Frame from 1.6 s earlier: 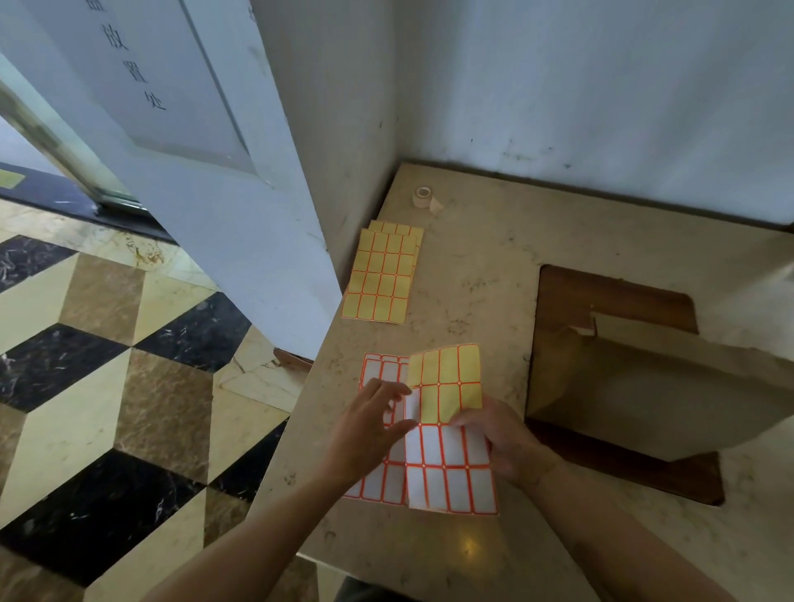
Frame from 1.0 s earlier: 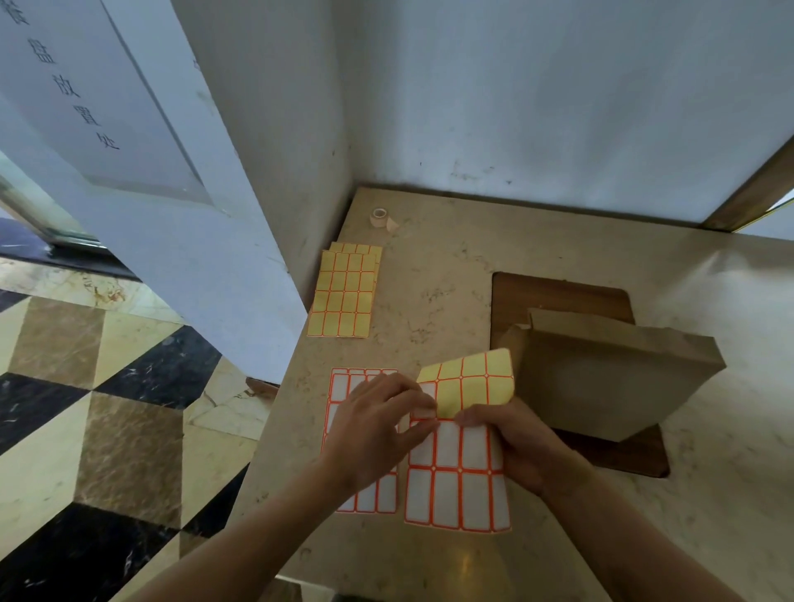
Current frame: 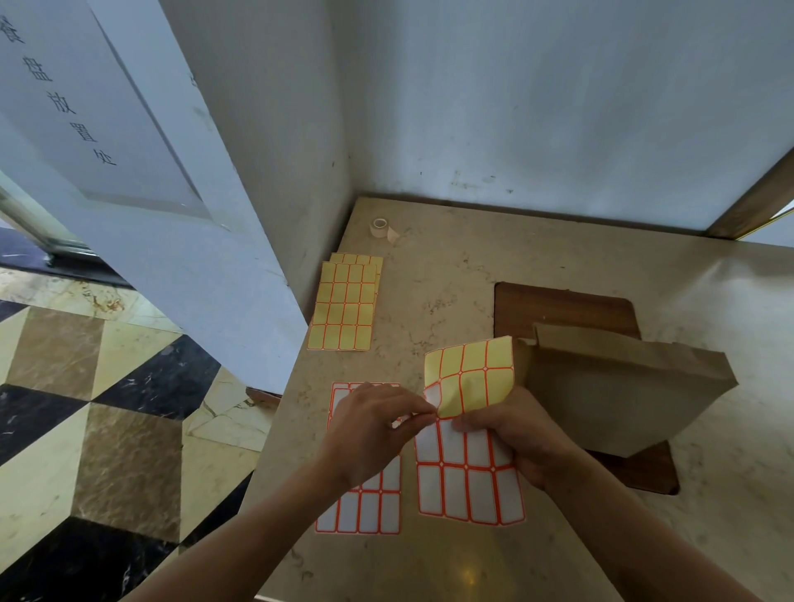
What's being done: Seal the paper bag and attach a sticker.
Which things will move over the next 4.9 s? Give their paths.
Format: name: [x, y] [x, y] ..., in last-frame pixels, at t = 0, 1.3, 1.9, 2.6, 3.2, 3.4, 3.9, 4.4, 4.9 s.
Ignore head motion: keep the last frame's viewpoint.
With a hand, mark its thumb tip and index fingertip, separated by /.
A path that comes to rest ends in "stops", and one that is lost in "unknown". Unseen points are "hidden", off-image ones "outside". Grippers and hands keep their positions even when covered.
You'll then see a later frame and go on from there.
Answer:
partly used sheet of red-bordered labels: [469, 429] [396, 447] [403, 449] stops
small white sticker: [432, 396] [339, 391] [470, 336] [625, 318] [630, 352] [632, 364] [637, 393] [628, 390] [631, 389]
brown paper bag: [623, 389] [623, 389] [623, 389] [609, 396] [624, 412] stops
left hand: [432, 413]/[435, 407] [324, 396]/[325, 390] [458, 337]/[460, 331] [619, 315]/[609, 309] [625, 386]/[621, 383] [627, 375]/[624, 379] [647, 391]/[624, 392] [631, 396]/[627, 394] [644, 401]/[621, 398]
right hand: [452, 419]/[458, 389] [391, 432]/[421, 389] [566, 390]/[563, 378] [650, 375]/[635, 358] [659, 430]/[645, 420] [659, 426]/[644, 419] [667, 421]/[650, 418] [649, 418]/[628, 388] [648, 418]/[631, 402]

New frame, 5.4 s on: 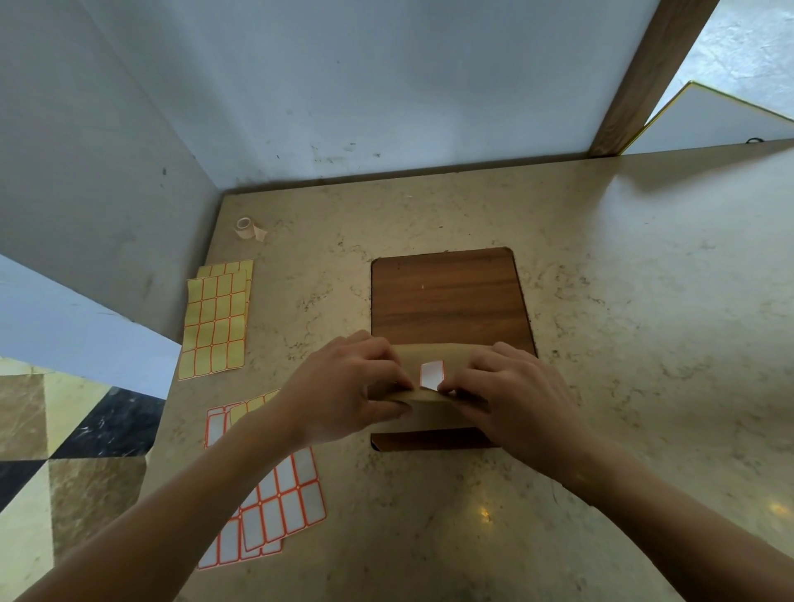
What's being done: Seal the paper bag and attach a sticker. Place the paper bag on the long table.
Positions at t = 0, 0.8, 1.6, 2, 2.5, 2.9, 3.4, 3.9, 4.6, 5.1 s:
small white sticker: [432, 374] [432, 369] [429, 369] [431, 367] [433, 363] [434, 350] hidden hidden hidden hidden
brown paper bag: [444, 389] [440, 388] [438, 387] [438, 387] [443, 389] [439, 387] [436, 385] [405, 357] [288, 519] hidden
left hand: [409, 407]/[415, 385] [415, 398]/[423, 382] [420, 390]/[426, 350] [415, 382]/[418, 363] [406, 376]/[413, 361] [353, 356]/[357, 350] [347, 346]/[353, 339] [307, 299]/[309, 291] outside unknown
right hand: [455, 404]/[441, 389] [452, 400]/[443, 384] [449, 403]/[434, 372] [455, 407]/[434, 370] [459, 376]/[456, 371] [515, 364]/[503, 348] [530, 350]/[528, 339] [523, 298]/[519, 282] [648, 186]/[672, 112] unknown

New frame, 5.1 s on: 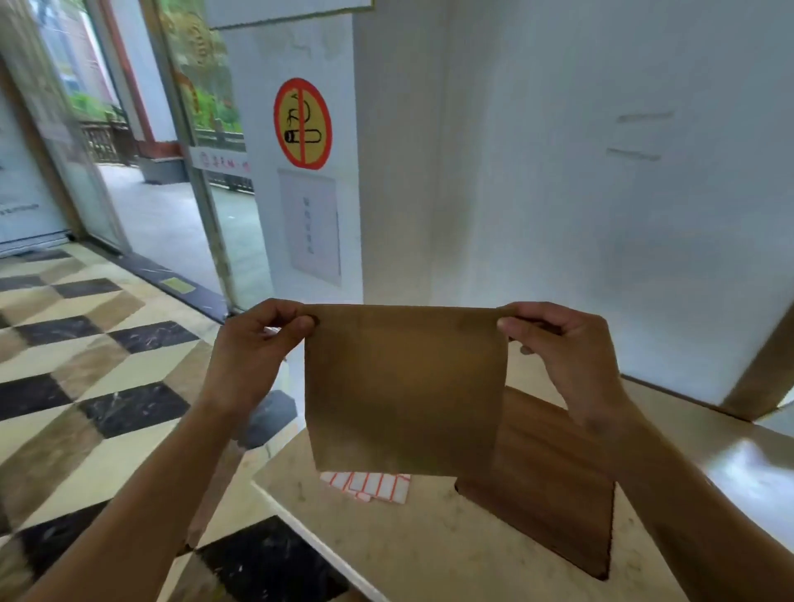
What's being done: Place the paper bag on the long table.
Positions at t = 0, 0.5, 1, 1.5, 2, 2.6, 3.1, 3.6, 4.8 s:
brown paper bag: [404, 390] outside hidden hidden hidden hidden hidden hidden hidden
left hand: [308, 321]/[313, 318] outside unknown
right hand: [502, 324]/[500, 309] [122, 392]/[93, 388] unknown

